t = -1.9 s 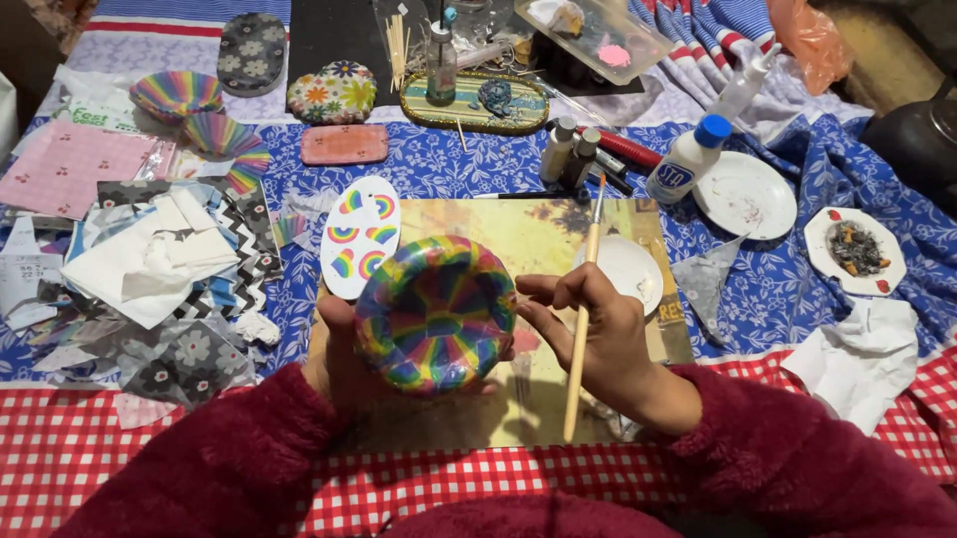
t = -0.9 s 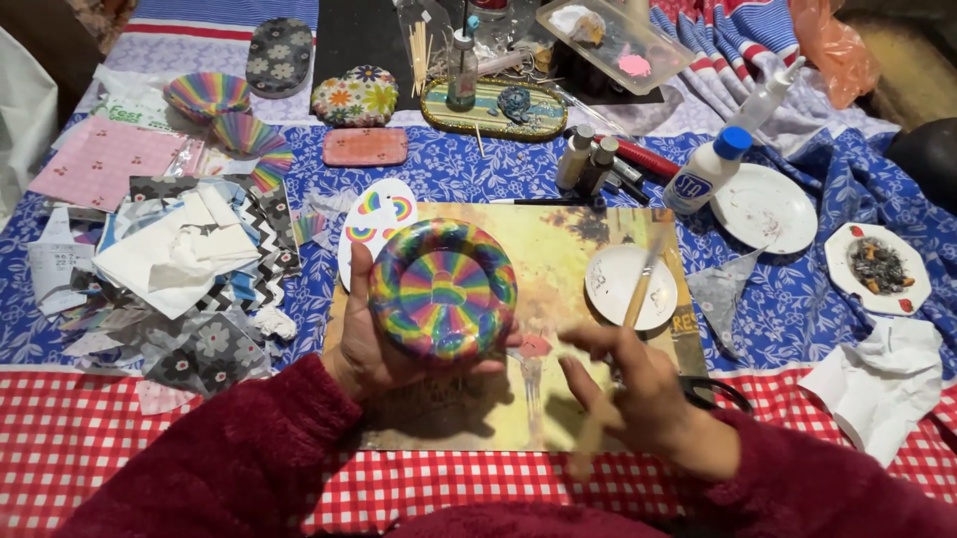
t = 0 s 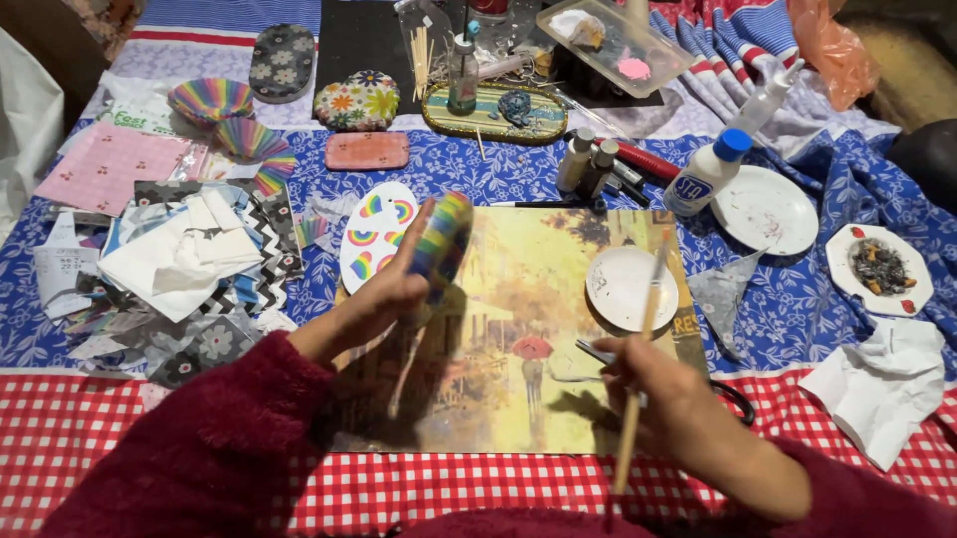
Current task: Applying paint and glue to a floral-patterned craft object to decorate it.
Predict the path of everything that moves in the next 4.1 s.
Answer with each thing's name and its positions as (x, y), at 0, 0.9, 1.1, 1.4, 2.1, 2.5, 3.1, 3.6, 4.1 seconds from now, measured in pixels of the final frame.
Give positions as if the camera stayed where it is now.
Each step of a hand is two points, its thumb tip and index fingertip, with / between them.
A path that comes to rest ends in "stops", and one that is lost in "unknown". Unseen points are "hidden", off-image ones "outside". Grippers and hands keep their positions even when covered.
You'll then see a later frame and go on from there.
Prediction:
round rainbow-patterned dish with gray underside: (438, 248) (510, 304) (494, 301) stops
wooden paintbrush with orange bristles: (640, 366) (700, 379) (702, 364) (667, 367) (543, 357) (540, 344) (488, 316) (493, 305) (472, 270)
white glue bottle with blue cap: (704, 173) (704, 173) (704, 173) (704, 173) (704, 173) (704, 173) (704, 173) (695, 166) (546, 436)
small gray paper scrap: (577, 380) (581, 415) (582, 424) (584, 439) (574, 479) stops
left hand: (410, 277)/(432, 219) (515, 378)/(536, 246) (513, 392)/(531, 244) (562, 475)/(582, 420) (544, 456)/(545, 439) (509, 413)/(503, 419) (482, 392)/(494, 402) (490, 382)/(487, 379) (516, 418)/(502, 354)
right hand: (606, 406)/(600, 351) (650, 388)/(664, 382) (666, 401)/(678, 381) (627, 435)/(624, 411) (533, 408)/(490, 365) (709, 249)/(821, 186) (689, 188)/(781, 145) (672, 170)/(724, 135) (547, 460)/(505, 416)

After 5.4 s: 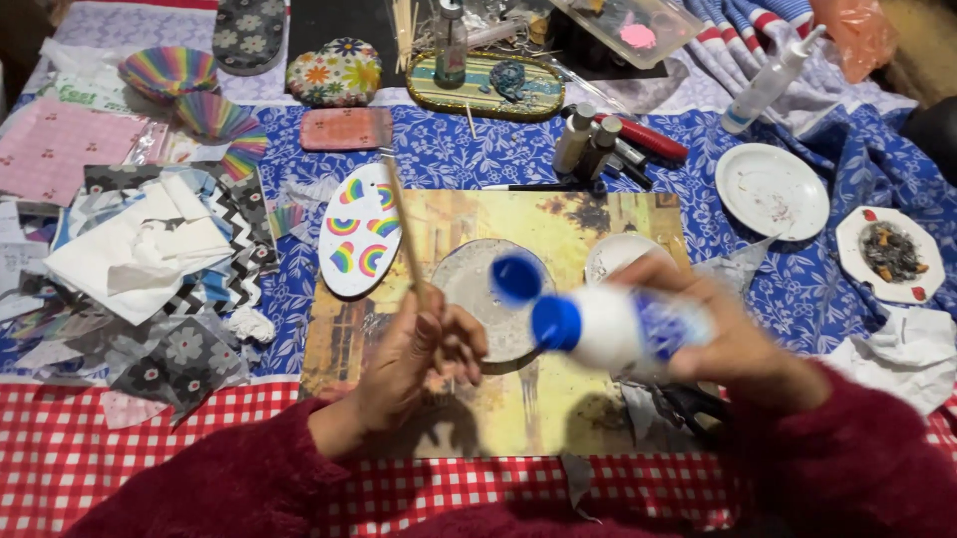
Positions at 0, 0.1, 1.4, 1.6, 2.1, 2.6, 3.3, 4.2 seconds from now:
wooden paintbrush with orange bristles: (405, 239) (356, 216) (323, 176) (319, 169) (332, 173) (336, 173) (344, 172) (345, 174)
white glue bottle with blue cap: (625, 329) (707, 243) (682, 224) (689, 223) (677, 223) (683, 223) (693, 214) (701, 186)
left hand: (429, 312)/(450, 330) (410, 301)/(422, 313) (394, 292)/(406, 294) (393, 290)/(407, 291) (401, 293)/(408, 302) (407, 298)/(414, 307) stops
right hand: (674, 365)/(617, 290) (743, 288)/(723, 195) (735, 179)/(672, 185) (746, 185)/(686, 200) (732, 185)/(672, 186) (745, 190)/(687, 189) (754, 169)/(694, 175) (778, 122)/(696, 149)

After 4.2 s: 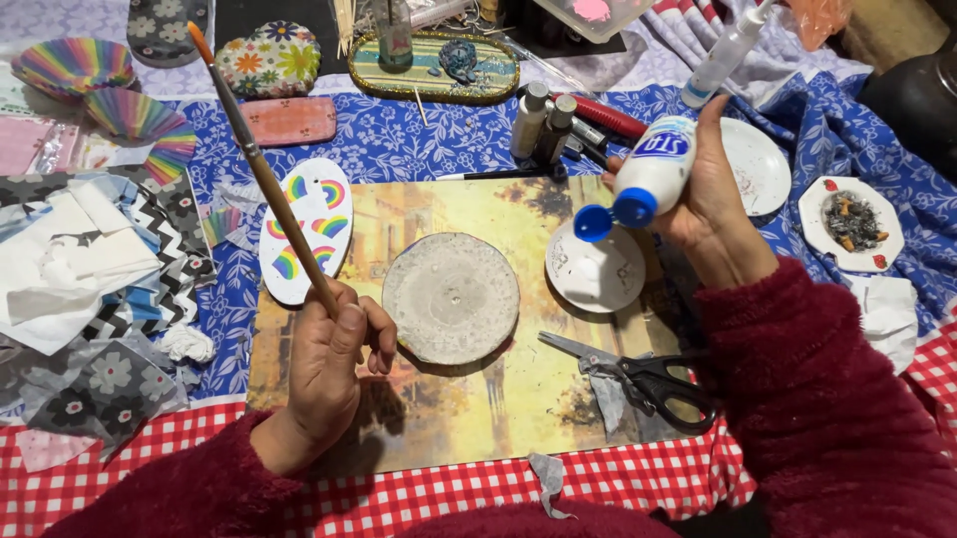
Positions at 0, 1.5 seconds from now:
white glue bottle with blue cap: (655, 169) (675, 129)
left hand: (350, 310)/(355, 319) (375, 325)/(357, 316)
right hand: (729, 98)/(651, 129) (723, 182)/(618, 157)

